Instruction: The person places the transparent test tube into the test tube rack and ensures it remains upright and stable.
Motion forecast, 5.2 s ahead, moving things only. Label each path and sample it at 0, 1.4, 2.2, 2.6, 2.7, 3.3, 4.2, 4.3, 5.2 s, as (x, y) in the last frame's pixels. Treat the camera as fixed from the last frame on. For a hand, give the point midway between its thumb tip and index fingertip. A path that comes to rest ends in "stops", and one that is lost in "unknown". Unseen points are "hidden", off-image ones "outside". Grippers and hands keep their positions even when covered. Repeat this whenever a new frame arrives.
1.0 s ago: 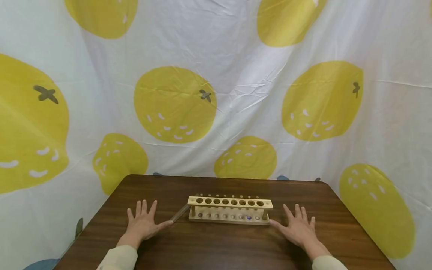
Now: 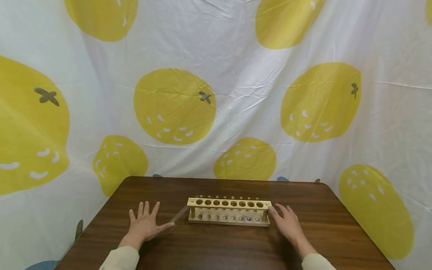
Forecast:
transparent test tube: (179, 216) (179, 216) (179, 216) (179, 216) (179, 216) (182, 213) (183, 205) (182, 204) (175, 188)
left hand: (171, 208) (179, 204) (186, 200) (188, 201) (188, 202) (190, 205) (186, 204) (184, 203) (178, 189)

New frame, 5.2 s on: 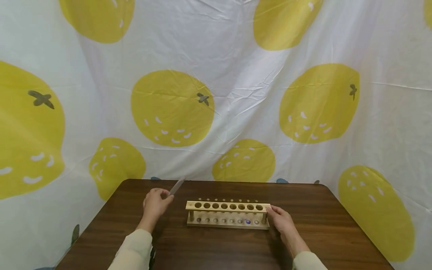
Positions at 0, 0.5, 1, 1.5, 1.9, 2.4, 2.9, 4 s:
transparent test tube: (173, 191) (178, 181) (184, 178) (190, 177) (194, 181) (195, 183) (194, 189) (197, 200)
left hand: (177, 192) (181, 182) (189, 178) (196, 174) (200, 177) (200, 181) (200, 188) (202, 199)

